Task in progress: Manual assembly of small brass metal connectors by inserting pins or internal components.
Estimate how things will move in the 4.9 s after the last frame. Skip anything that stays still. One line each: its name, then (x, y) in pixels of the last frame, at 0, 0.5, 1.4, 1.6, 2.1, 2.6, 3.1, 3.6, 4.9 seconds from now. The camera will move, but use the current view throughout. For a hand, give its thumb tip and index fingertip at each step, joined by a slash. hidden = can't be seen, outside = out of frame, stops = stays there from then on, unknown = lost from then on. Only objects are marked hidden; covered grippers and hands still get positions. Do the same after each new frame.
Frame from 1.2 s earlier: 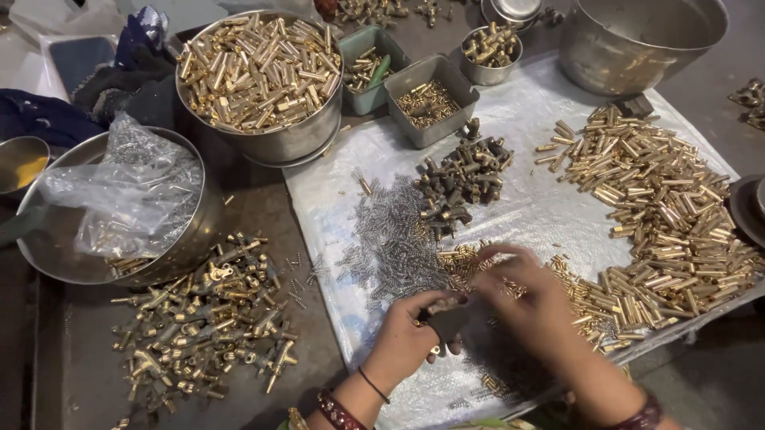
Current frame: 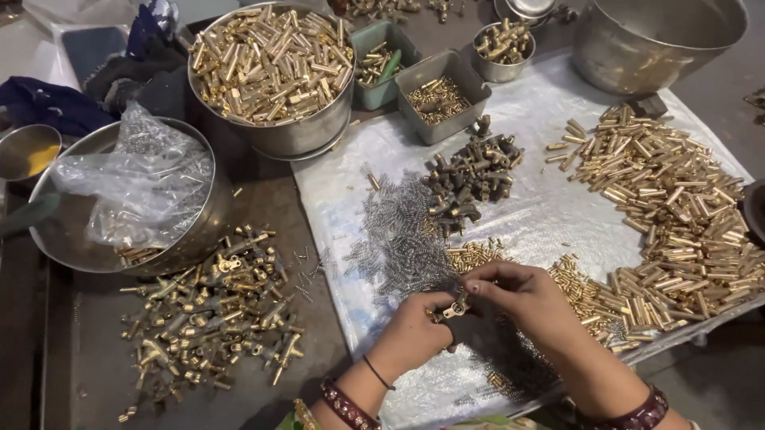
handful of brass connectors: (453, 311) (451, 315) (434, 332) (427, 323) (425, 330) hidden hidden hidden hidden
left hand: (455, 330)/(469, 317) (456, 329)/(473, 314) (445, 299)/(459, 318) (426, 274)/(448, 306) (428, 285)/(446, 299) (360, 307)/(369, 275) (234, 312)/(236, 267) (214, 325)/(216, 278) (382, 253)/(333, 218)
right hand: (475, 289)/(466, 282) (466, 300)/(463, 297) (501, 251)/(497, 240) (494, 269)/(490, 255) (452, 311)/(453, 296) (456, 320)/(456, 310) (352, 330)/(341, 285) (293, 288)/(285, 249) (452, 267)/(454, 241)

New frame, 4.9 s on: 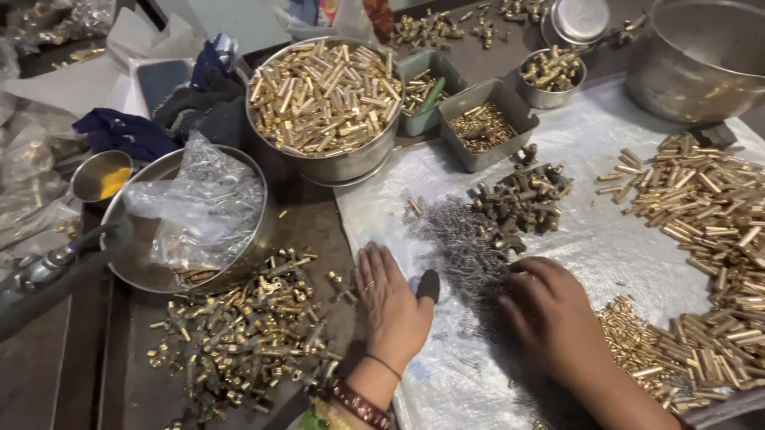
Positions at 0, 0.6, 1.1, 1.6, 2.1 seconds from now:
heap of dark brass connector bodies: (520, 201) (520, 205) (535, 250) (542, 268) (576, 293)
left hand: (427, 284)/(379, 247) (444, 273)/(405, 246) (461, 265)/(423, 229) (455, 267)/(424, 229) (487, 271)/(457, 229)
right hand: (502, 307)/(505, 280) (540, 175)/(544, 154) (544, 238)/(549, 227) (488, 242)/(491, 225) (610, 257)/(590, 237)

